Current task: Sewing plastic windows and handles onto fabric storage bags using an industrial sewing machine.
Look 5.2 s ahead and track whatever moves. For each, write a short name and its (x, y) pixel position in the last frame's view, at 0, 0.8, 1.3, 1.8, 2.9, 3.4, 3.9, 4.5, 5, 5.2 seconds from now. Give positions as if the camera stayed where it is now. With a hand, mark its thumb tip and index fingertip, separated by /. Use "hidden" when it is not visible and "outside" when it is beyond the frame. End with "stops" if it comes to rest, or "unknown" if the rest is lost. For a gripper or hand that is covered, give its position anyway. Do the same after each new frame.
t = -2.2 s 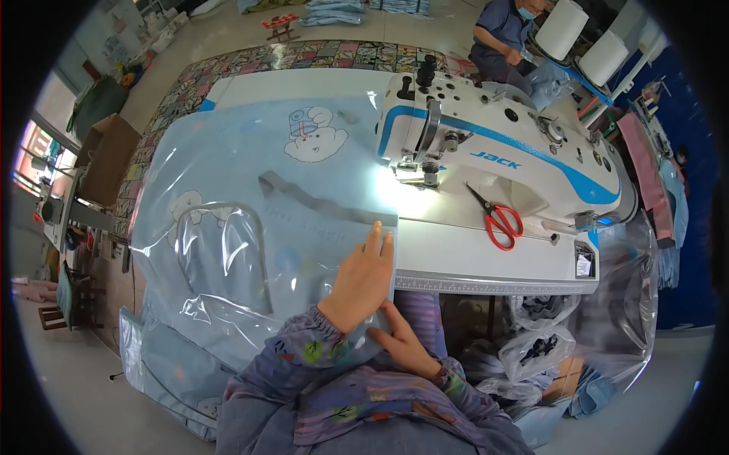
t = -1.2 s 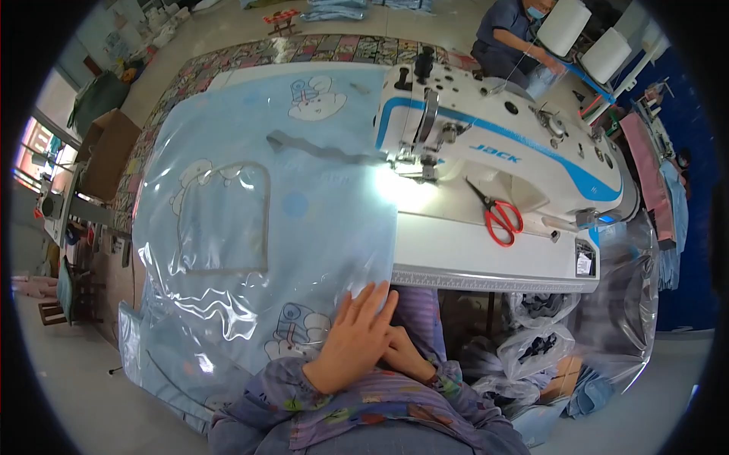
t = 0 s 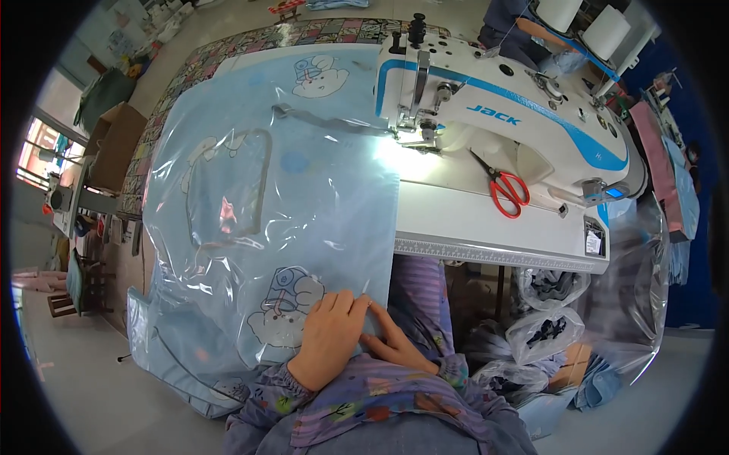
light blue printed fabric cover with clear plastic sheet: (279, 205) (280, 186) (282, 184) (282, 188) (282, 173) (279, 163) (280, 159) (279, 161) (285, 156) (281, 194)
left hand: (353, 321)/(365, 299) (369, 270)/(376, 247) (339, 306)/(351, 274) (376, 295)/(379, 265) (380, 231)/(388, 206) (388, 200)/(393, 171) (388, 181)/(390, 158) (370, 225)/(377, 186) (364, 199)/(370, 162) (262, 161)/(272, 131)
right hand: (363, 338)/(365, 300) (374, 286)/(377, 249) (359, 302)/(366, 266) (373, 301)/(377, 274) (357, 305)/(363, 264) (352, 296)/(354, 257) (365, 275)/(377, 244) (363, 320)/(357, 297) (391, 285)/(401, 247) (385, 294)/(394, 264)

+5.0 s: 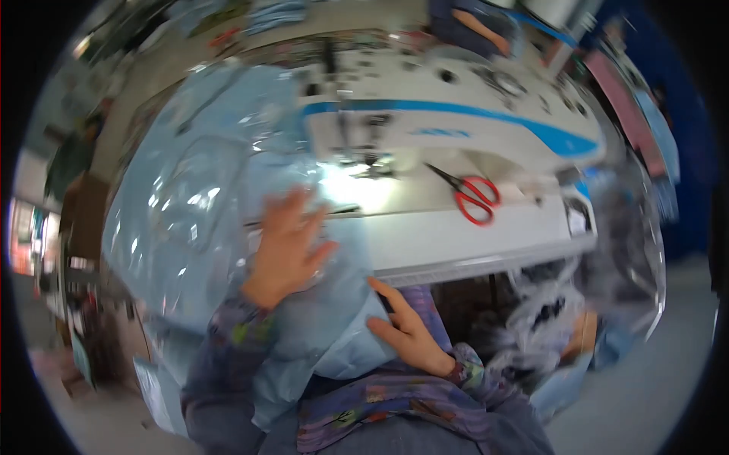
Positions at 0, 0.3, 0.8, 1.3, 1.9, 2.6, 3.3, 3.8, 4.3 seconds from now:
light blue printed fabric cover with clear plastic sheet: (233, 216) (243, 253) (252, 250) (229, 225) (229, 225) (229, 225) (221, 221) (211, 204) (222, 215)
grey fabric strap: hidden hidden hidden (469, 326) (465, 253) (454, 263) (495, 211) (417, 214) (349, 218)
left hand: (322, 242)/(317, 203) (215, 226)/(214, 194) (252, 265)/(256, 241) (415, 322)/(418, 304) (452, 221)/(467, 230) (445, 270)/(449, 256) (323, 300)/(327, 262) (308, 213)/(321, 195) (338, 250)/(337, 231)
right hand: (371, 323)/(372, 281) (368, 331)/(370, 298) (514, 338)/(514, 341) (447, 335)/(447, 336) (477, 254)/(476, 269) (466, 260)/(455, 254) (515, 212)/(509, 210) (274, 254)/(263, 239) (346, 203)/(354, 208)

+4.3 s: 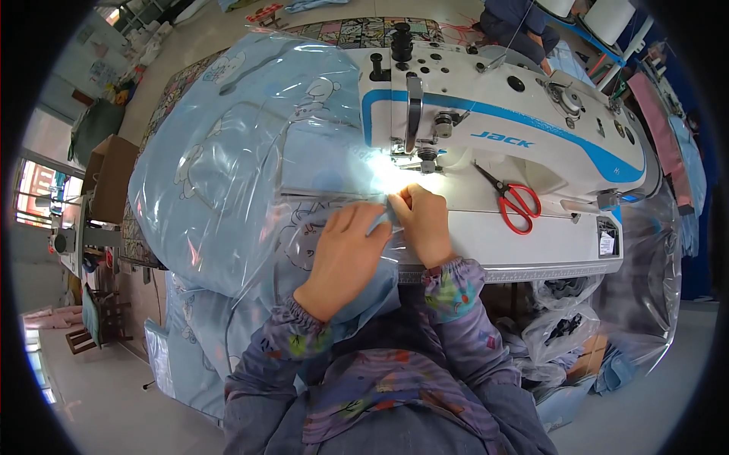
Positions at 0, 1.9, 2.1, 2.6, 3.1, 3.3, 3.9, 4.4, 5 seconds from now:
light blue printed fabric cover with clear plastic sheet: (262, 188) (266, 191) (265, 192) (265, 192) (267, 190) (267, 191) (268, 187) (265, 192) (267, 209)
left hand: (380, 242)/(382, 222) (368, 213)/(393, 194) (363, 206)/(388, 190) (373, 217)/(389, 193) (374, 216)/(393, 196) (377, 213)/(392, 195) (376, 194)/(386, 180) (382, 211)/(390, 186) (294, 292)/(288, 291)
right hand: (392, 195)/(399, 201) (386, 222)/(390, 192) (387, 221)/(399, 186) (387, 228)/(396, 191) (388, 225)/(396, 191) (388, 223)/(396, 189) (414, 192)/(417, 177) (423, 196)/(424, 201) (316, 340)/(310, 328)

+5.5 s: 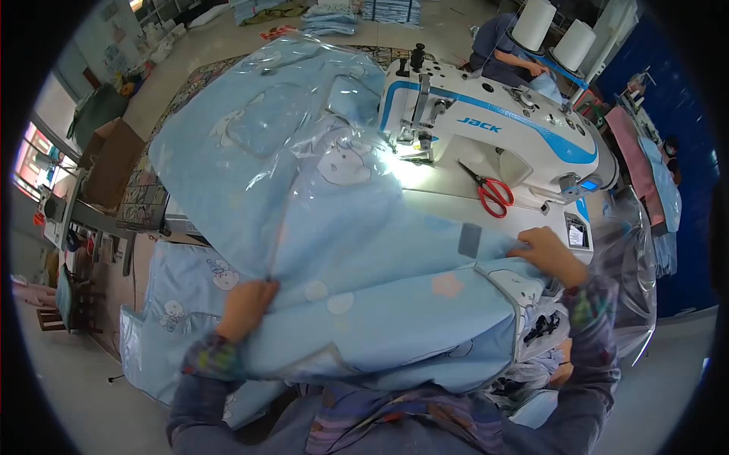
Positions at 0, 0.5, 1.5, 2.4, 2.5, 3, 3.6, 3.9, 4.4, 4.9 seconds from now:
light blue printed fabric cover with clear plastic sheet: (313, 216) (312, 192) (310, 185) (322, 161) (317, 165) (316, 169) (320, 174) (312, 172) (307, 185) (307, 178)
left hand: (269, 290)/(255, 294) (398, 227)/(402, 194) (380, 194)/(385, 188) (322, 157)/(329, 144) (380, 179)/(391, 168) (375, 177)/(382, 171) (386, 182)/(391, 179) (336, 209)/(331, 190) (222, 222)/(223, 238) (225, 241)/(226, 256)
right hand: (509, 259)/(513, 250) (415, 224)/(415, 215) (416, 201)/(404, 190) (402, 201)/(394, 181) (398, 198)/(391, 179) (404, 193)/(397, 178) (411, 201)/(409, 188) (412, 198)/(409, 185) stops

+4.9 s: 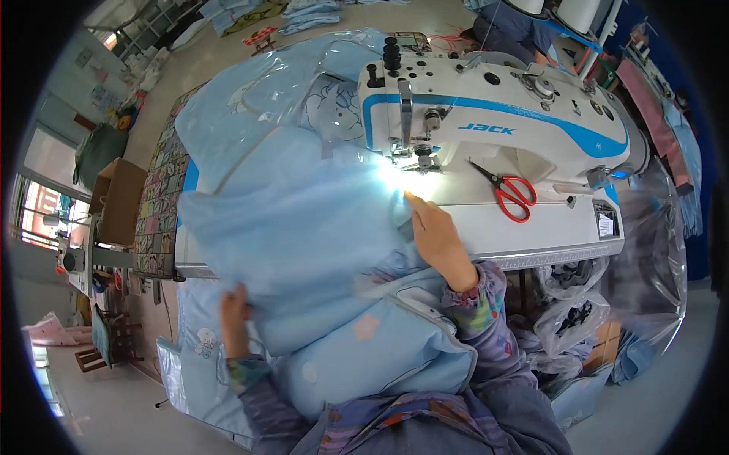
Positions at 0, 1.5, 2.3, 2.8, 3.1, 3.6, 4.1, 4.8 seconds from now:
light blue printed fabric cover with clear plastic sheet: (302, 205) (306, 208) (299, 209) (281, 184) (291, 186) (307, 209) (300, 212) (306, 217)
left hand: (234, 280)/(239, 292) (394, 201)/(394, 191) (399, 212)/(398, 202) (303, 258)/(294, 231) (225, 191)/(229, 180) (296, 269)/(320, 238) (365, 245)/(380, 219) (392, 232)/(398, 213)
right hand: (416, 213)/(409, 194) (402, 205)/(403, 197) (389, 213)/(390, 197) (306, 298)/(296, 312) (293, 305)/(292, 307) (422, 258)/(416, 235) (377, 300)/(376, 259) (421, 280)/(400, 245)

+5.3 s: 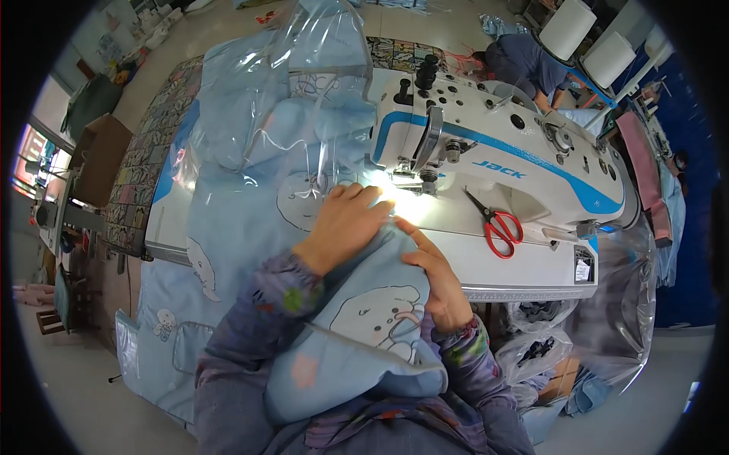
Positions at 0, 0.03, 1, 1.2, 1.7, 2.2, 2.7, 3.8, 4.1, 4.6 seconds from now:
light blue printed fabric cover with clear plastic sheet: (290, 210) (290, 210) (301, 215) (305, 215) (295, 219) (292, 220) (288, 221) (287, 203) (282, 205) (284, 197)
left hand: (380, 224)/(390, 207) (367, 225)/(373, 205) (181, 173)/(151, 160) (351, 209)/(371, 185) (362, 224)/(378, 210) (353, 212)/(370, 202) (365, 232)/(378, 219) (368, 200)/(377, 194) (370, 208)/(378, 200) (371, 202)/(372, 200)
right hand: (406, 255)/(393, 227) (412, 258)/(397, 231) (454, 308)/(465, 284) (419, 245)/(419, 219) (400, 250)/(400, 223) (401, 238)/(391, 212) (403, 249)/(390, 229) (356, 269)/(358, 229) (343, 264)/(356, 222) (328, 306)/(334, 247)

